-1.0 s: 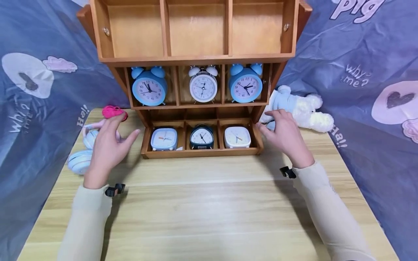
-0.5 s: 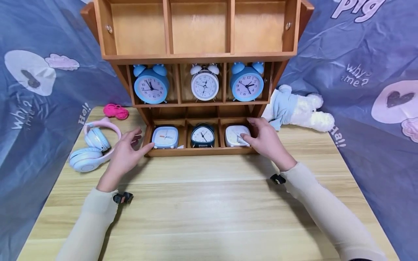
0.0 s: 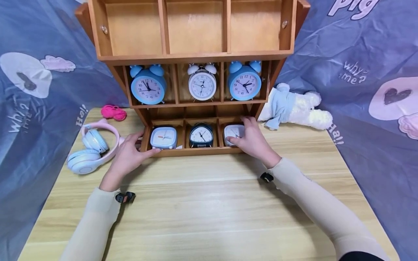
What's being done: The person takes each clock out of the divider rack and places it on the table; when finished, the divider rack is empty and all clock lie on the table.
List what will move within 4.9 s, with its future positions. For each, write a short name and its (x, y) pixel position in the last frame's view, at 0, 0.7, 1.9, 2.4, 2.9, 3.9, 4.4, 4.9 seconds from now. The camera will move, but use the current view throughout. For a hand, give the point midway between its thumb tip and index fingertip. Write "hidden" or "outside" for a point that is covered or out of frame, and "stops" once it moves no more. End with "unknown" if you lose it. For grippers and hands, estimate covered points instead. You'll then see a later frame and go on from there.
white square alarm clock: (235, 135) (233, 133) (232, 131) (235, 130) (242, 130) (269, 130) (277, 131) (276, 134)
right hand: (240, 128) (236, 132) (236, 131) (240, 128) (248, 128) (275, 127) (284, 127) (282, 131)

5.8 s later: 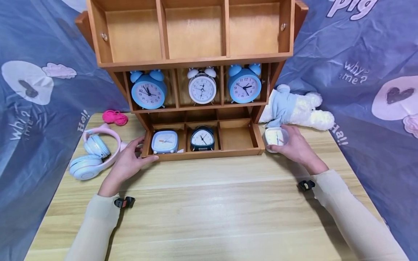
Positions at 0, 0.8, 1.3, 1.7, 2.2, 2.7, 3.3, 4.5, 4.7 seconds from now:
right hand: (282, 136) (284, 134) (284, 133) (278, 131) (255, 133) (232, 130) (213, 134) (201, 137) (201, 137)

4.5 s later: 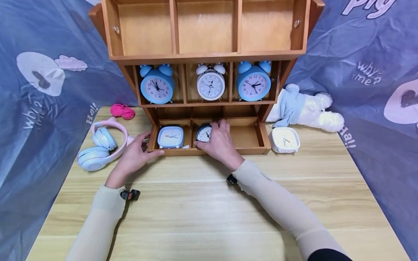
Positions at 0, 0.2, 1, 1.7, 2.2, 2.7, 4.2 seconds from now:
dark green twin-bell alarm clock: (206, 135) (206, 135) (206, 135) (207, 132) (211, 130) (213, 129) (244, 141)
right hand: (207, 134) (207, 134) (207, 135) (207, 133) (211, 130) (213, 129) (245, 140)

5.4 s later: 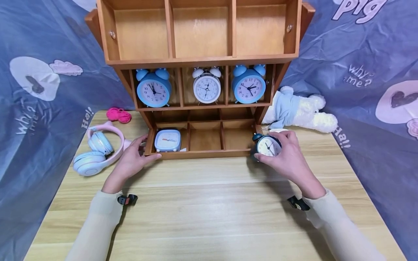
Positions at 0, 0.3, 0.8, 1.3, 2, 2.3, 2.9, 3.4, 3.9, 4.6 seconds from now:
dark green twin-bell alarm clock: (267, 146) (271, 147) (285, 147) (301, 143) (315, 141) (316, 141) (311, 142) stops
right hand: (268, 146) (273, 146) (286, 147) (304, 141) (319, 137) (321, 137) (315, 138) stops

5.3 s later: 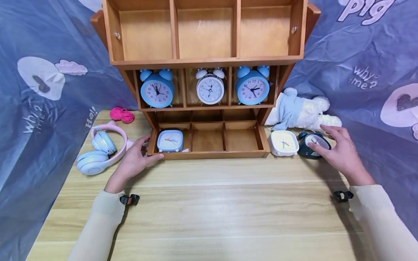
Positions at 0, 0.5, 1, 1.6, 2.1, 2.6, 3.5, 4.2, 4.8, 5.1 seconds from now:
right hand: (322, 134) (312, 130) (290, 132) (264, 138) (248, 139) (227, 139) (193, 140) (175, 138) (168, 136) (168, 137)

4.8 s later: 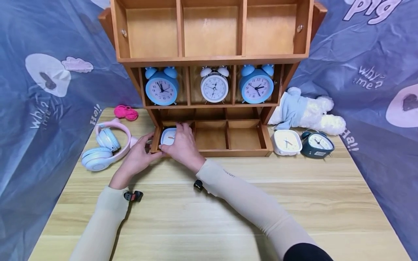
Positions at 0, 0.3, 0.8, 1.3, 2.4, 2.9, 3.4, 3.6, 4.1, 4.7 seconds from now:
light blue square alarm clock: (171, 137) (171, 137) (170, 137) (170, 136) (169, 135) (168, 133) (166, 136) (164, 138) (167, 145) (166, 161)
right hand: (171, 134) (172, 135) (171, 136) (171, 136) (169, 134) (169, 132) (166, 135) (165, 137) (167, 143) (167, 160)

